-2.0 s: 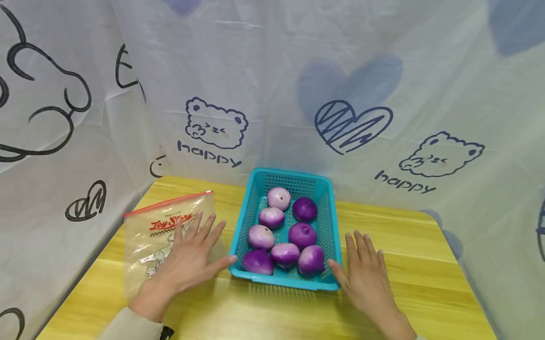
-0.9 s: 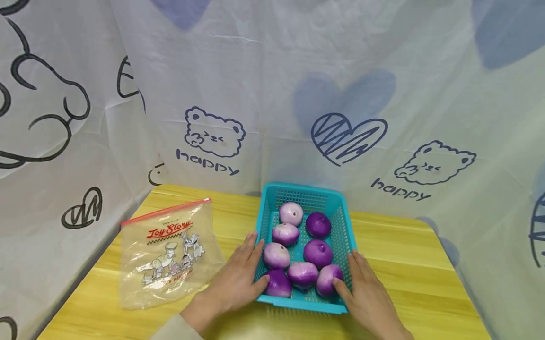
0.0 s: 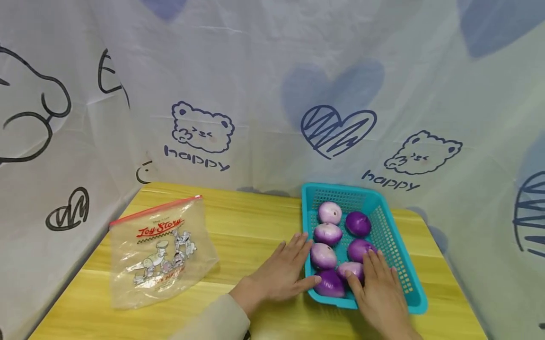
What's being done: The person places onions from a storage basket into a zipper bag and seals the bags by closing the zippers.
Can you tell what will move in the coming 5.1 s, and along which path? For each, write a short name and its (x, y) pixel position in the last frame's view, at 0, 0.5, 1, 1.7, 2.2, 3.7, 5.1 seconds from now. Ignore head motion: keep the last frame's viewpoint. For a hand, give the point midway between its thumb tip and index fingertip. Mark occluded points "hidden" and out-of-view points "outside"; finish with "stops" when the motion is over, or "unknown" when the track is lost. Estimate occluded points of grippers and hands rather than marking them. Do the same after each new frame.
teal plastic basket: (356, 246) (372, 245) (384, 246) (398, 246) (404, 243) stops
clear Toy Story bag with red zipper: (161, 251) (161, 251) (161, 251) (161, 251) (161, 250) (239, 249) (220, 257)
left hand: (311, 253) (325, 246) (328, 242) (267, 236) (200, 221) (242, 284) (220, 260)
right hand: (350, 256) (339, 254) (334, 249) (350, 248) (353, 244) (348, 241) (332, 237)

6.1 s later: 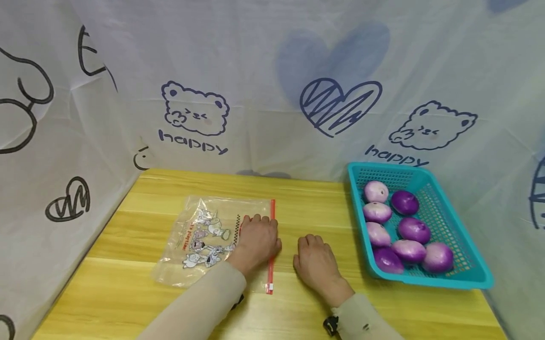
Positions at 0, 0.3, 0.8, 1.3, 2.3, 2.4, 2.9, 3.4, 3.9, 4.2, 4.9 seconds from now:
clear Toy Story bag with red zipper: (220, 243) (220, 242) (222, 241) (232, 240) (248, 250) (250, 249) (259, 248) (262, 252) stops
left hand: (272, 231) (270, 230) (267, 224) (272, 223) (267, 218) (265, 219) (251, 217) (252, 219) (250, 226) (258, 226) (258, 231)
right hand: (296, 247) (296, 247) (297, 246) (286, 226) (292, 225) (296, 226) (306, 227) stops

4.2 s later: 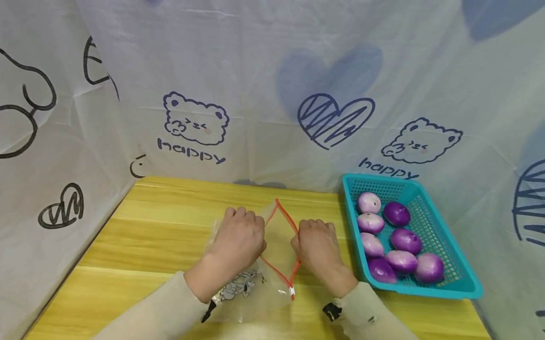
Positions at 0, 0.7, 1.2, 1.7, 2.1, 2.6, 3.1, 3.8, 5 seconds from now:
right hand: (300, 233) (303, 232) (301, 233) (309, 230) (343, 217) (370, 208) (366, 218) (363, 219) (368, 220)

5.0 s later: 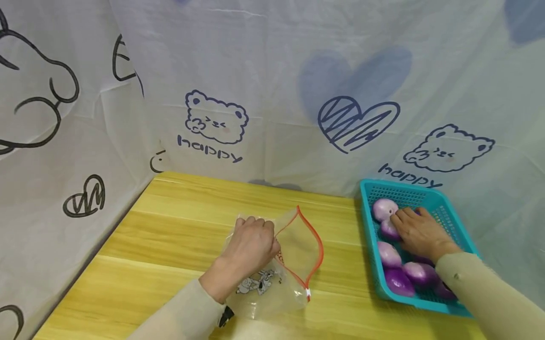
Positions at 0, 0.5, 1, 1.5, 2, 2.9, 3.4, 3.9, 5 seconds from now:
purple and white onion: (393, 228) (388, 228) (393, 210) (383, 201) (354, 200) (300, 238) (287, 249) (272, 264) (275, 261)
left hand: (267, 238) (268, 239) (267, 236) (266, 233) (266, 229) (270, 231) (266, 222) (272, 230) (274, 228)
right hand: (386, 227) (380, 225) (388, 212) (379, 202) (352, 202) (299, 236) (305, 227) (314, 223) (315, 222)

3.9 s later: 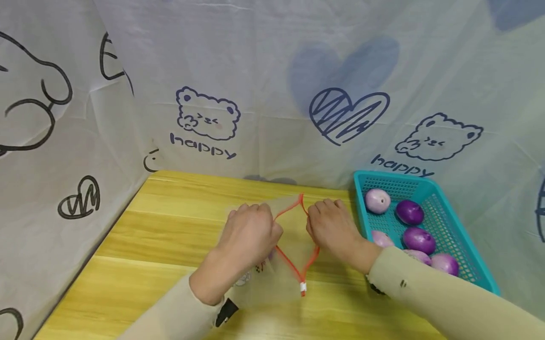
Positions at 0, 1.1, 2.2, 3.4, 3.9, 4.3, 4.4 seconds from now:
right hand: (308, 216) (310, 215) (325, 203) (376, 191) (371, 193) stops

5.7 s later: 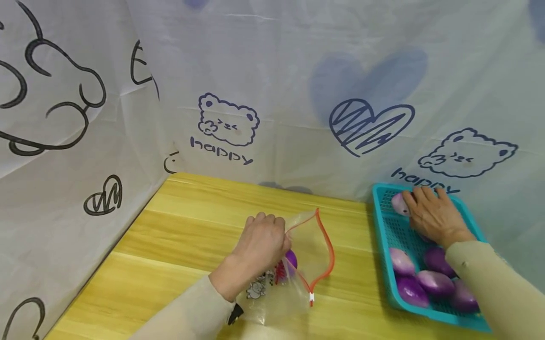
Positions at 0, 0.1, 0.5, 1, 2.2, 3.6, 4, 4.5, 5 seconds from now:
clear Toy Story bag with red zipper: (281, 269) (281, 269) (280, 267) (279, 267) (279, 263) (280, 249) stops
purple and white onion: (285, 263) (285, 263) (285, 262) (284, 262) (278, 262) (274, 253) stops
pale purple onion: (404, 204) (404, 202) (400, 191) (372, 186) (290, 229) hidden hidden hidden hidden
left hand: (278, 234) (277, 234) (278, 232) (276, 231) (278, 221) (271, 207) (274, 212) stops
right hand: (402, 204) (402, 201) (400, 190) (372, 185) (312, 219) (328, 214) (329, 215) (332, 215) (371, 219)

